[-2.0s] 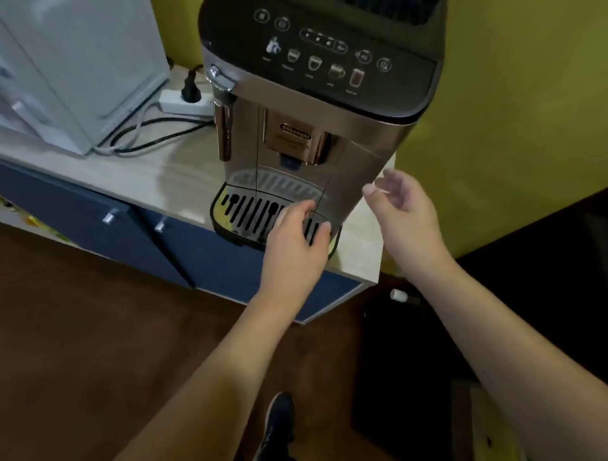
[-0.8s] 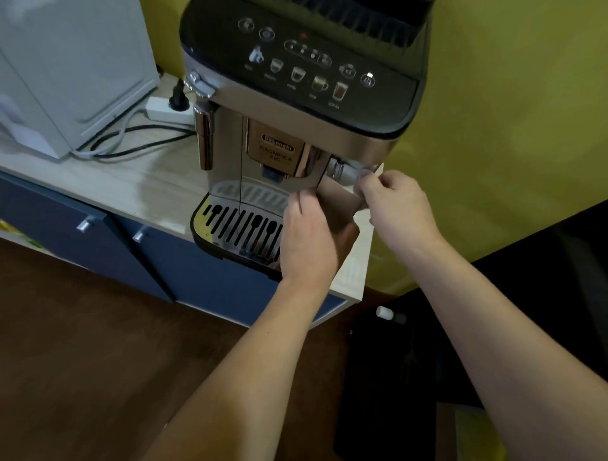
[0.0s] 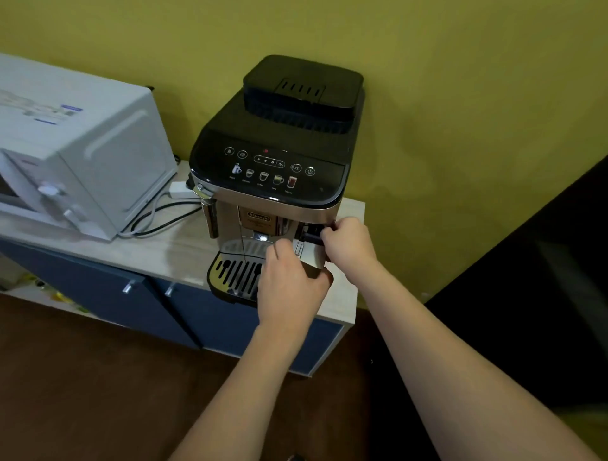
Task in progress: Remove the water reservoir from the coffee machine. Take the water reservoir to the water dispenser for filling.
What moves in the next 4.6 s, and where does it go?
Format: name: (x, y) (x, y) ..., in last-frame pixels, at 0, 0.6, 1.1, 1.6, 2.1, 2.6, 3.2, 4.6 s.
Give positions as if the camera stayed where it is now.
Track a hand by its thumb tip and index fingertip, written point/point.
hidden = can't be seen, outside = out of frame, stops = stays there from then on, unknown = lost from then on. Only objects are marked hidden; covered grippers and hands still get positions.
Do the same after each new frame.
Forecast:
water reservoir with silver front: (313, 253) (304, 276) (318, 349) (380, 258) (363, 238) (360, 258) (347, 260) (347, 260)
clear plastic reservoir lid: (313, 233) (299, 255) (300, 359) (400, 230) (391, 201) (393, 194) (439, 88) (191, 206)
left hand: (325, 265)/(294, 244) (318, 305)/(283, 276) (327, 428)/(289, 373) (390, 315)/(355, 286) (380, 275)/(350, 250) (366, 209)/(361, 207) (421, 106)/(415, 114) (195, 223)/(191, 227)
right hand: (327, 230)/(322, 239) (319, 265)/(323, 277) (330, 352)/(341, 382) (386, 270)/(403, 287) (369, 240)/(368, 242) (375, 240)/(375, 236) (409, 181)/(411, 165) (175, 256)/(169, 250)

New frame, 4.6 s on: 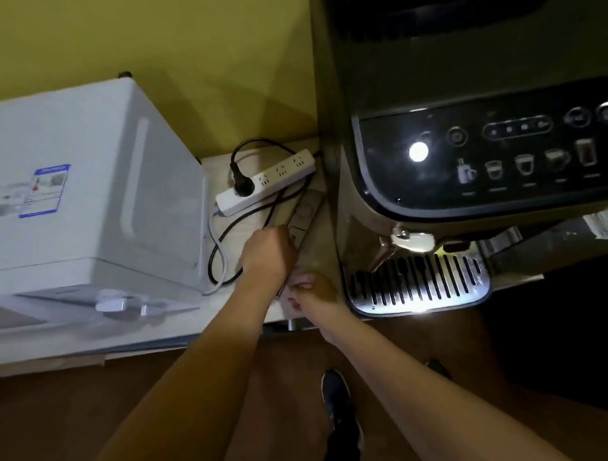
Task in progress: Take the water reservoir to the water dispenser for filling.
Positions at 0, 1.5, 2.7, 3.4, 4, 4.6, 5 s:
water reservoir with silver front: (551, 245) outside outside outside outside outside outside
clear plastic reservoir lid: (300, 233) (447, 302) hidden hidden hidden hidden hidden
left hand: (287, 240)/(282, 247) outside unknown
right hand: (291, 293)/(283, 292) outside outside outside outside outside unknown

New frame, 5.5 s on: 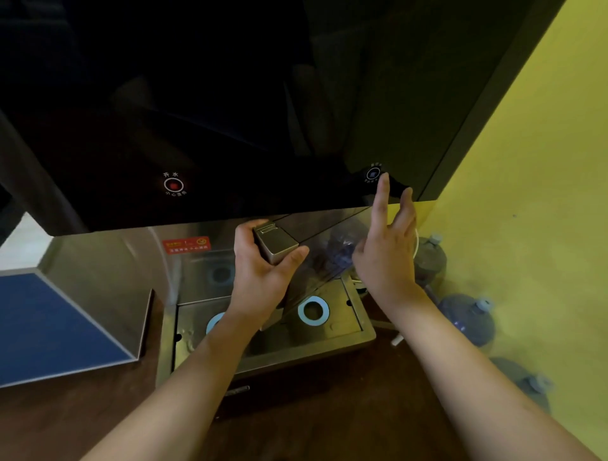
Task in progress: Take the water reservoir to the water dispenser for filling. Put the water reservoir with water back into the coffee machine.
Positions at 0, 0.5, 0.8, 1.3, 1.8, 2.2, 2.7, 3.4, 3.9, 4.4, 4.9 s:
water reservoir with silver front: (318, 257) (317, 257) (317, 257) (316, 259) (316, 258) (316, 259) (317, 257) (309, 275) (229, 328) outside outside
left hand: (305, 249)/(271, 221) (303, 248)/(269, 218) (304, 248)/(270, 219) (306, 251)/(269, 223) (305, 251)/(270, 221) (306, 251)/(271, 223) (307, 250)/(272, 221) (288, 277)/(261, 245) (184, 338)/(159, 301) outside outside
right hand: (361, 238)/(387, 177) (359, 239)/(390, 178) (362, 238)/(389, 178) (361, 238)/(389, 177) (363, 237)/(386, 176) (361, 237)/(385, 176) (362, 236)/(388, 176) (342, 268)/(344, 227) (242, 326)/(229, 269) outside outside

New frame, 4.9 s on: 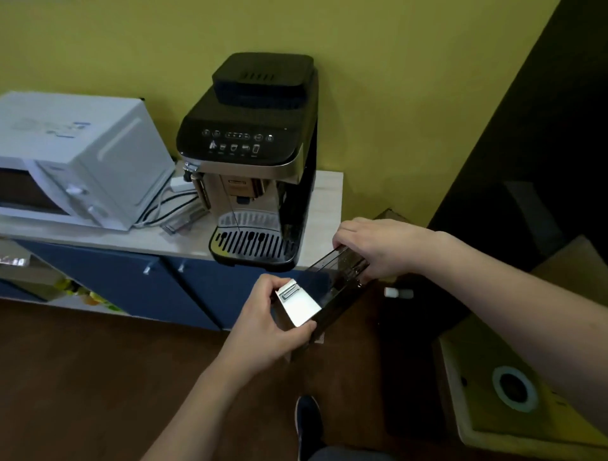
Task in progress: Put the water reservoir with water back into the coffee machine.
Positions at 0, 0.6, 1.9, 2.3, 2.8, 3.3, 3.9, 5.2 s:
water reservoir with silver front: (333, 280) (332, 194) (311, 226) (311, 226) (311, 226) (311, 226) (311, 226) (323, 184)
clear plastic reservoir lid: (184, 219) (184, 219) (184, 219) (193, 206) (157, 179) (176, 37) (344, 125) (326, 161)
left hand: (316, 325)/(295, 287) (340, 223)/(312, 205) (165, 232)/(160, 218) (175, 230)/(165, 221) (139, 212)/(133, 203) (174, 114)/(156, 94) (343, 159)/(318, 147) (332, 187)/(307, 165)
right hand: (358, 279)/(333, 243) (343, 166)/(313, 163) (182, 231)/(183, 228) (182, 220)/(200, 223) (158, 183)/(163, 186) (164, 45)/(166, 60) (358, 120)/(363, 114) (335, 159)/(336, 164)

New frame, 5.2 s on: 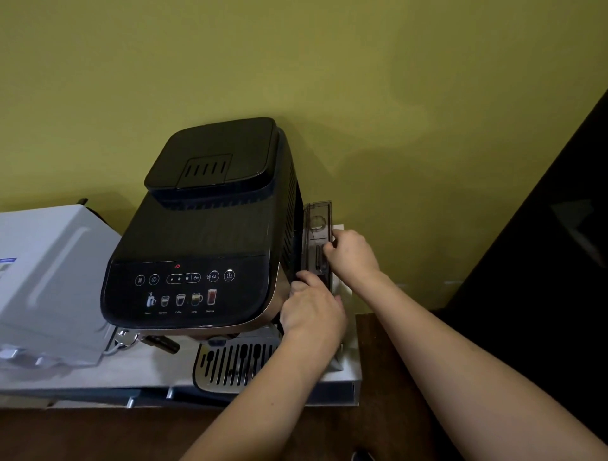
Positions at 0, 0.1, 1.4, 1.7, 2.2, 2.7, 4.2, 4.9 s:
water reservoir with silver front: (321, 271) (321, 271) (325, 275) (324, 280) (332, 309) (295, 440) (262, 424) (260, 420)
clear plastic reservoir lid: (318, 249) (318, 249) (322, 254) (321, 255) (328, 286) (289, 423) (251, 424) (249, 420)
left hand: (334, 291)/(295, 263) (332, 289)/(297, 256) (342, 302)/(306, 264) (340, 301)/(305, 265) (343, 357)/(308, 298) outside outside outside/(205, 452)
right hand: (330, 241)/(332, 242) (328, 240)/(330, 243) (333, 247)/(335, 249) (333, 244)/(332, 244) (341, 273)/(343, 283) (307, 418)/(299, 407) (273, 399)/(274, 419) (271, 393)/(270, 408)

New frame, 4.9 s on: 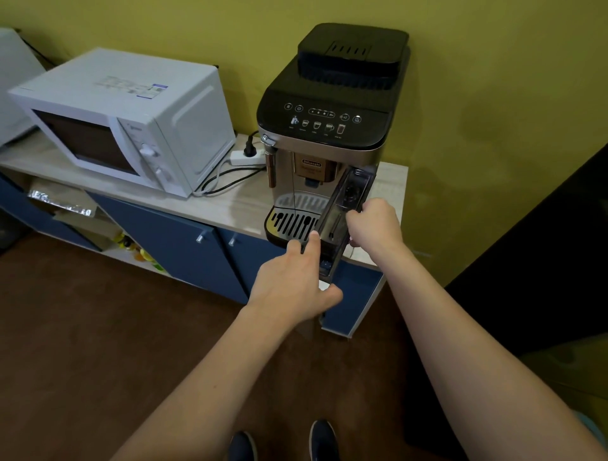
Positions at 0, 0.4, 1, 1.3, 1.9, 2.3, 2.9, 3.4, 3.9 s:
water reservoir with silver front: (338, 233) (344, 223) (355, 208) (353, 209) (353, 210) (351, 215) (355, 208) (357, 193) (358, 192)
clear plastic reservoir lid: (342, 217) (349, 207) (359, 190) (357, 190) (359, 183) (359, 182) hidden hidden hidden
left hand: (335, 276)/(314, 218) (349, 256)/(324, 205) (365, 212)/(334, 198) (367, 204)/(339, 191) (372, 193)/(342, 182) (335, 229)/(345, 196) (334, 215)/(346, 174) (336, 205)/(351, 171) (340, 207)/(354, 168)
right hand: (355, 214)/(352, 222) (360, 198)/(356, 206) (379, 177)/(378, 165) (379, 181)/(380, 163) (365, 216)/(364, 201) (358, 224)/(369, 203) (365, 201)/(370, 186) (372, 185)/(374, 180) (372, 183)/(375, 175)

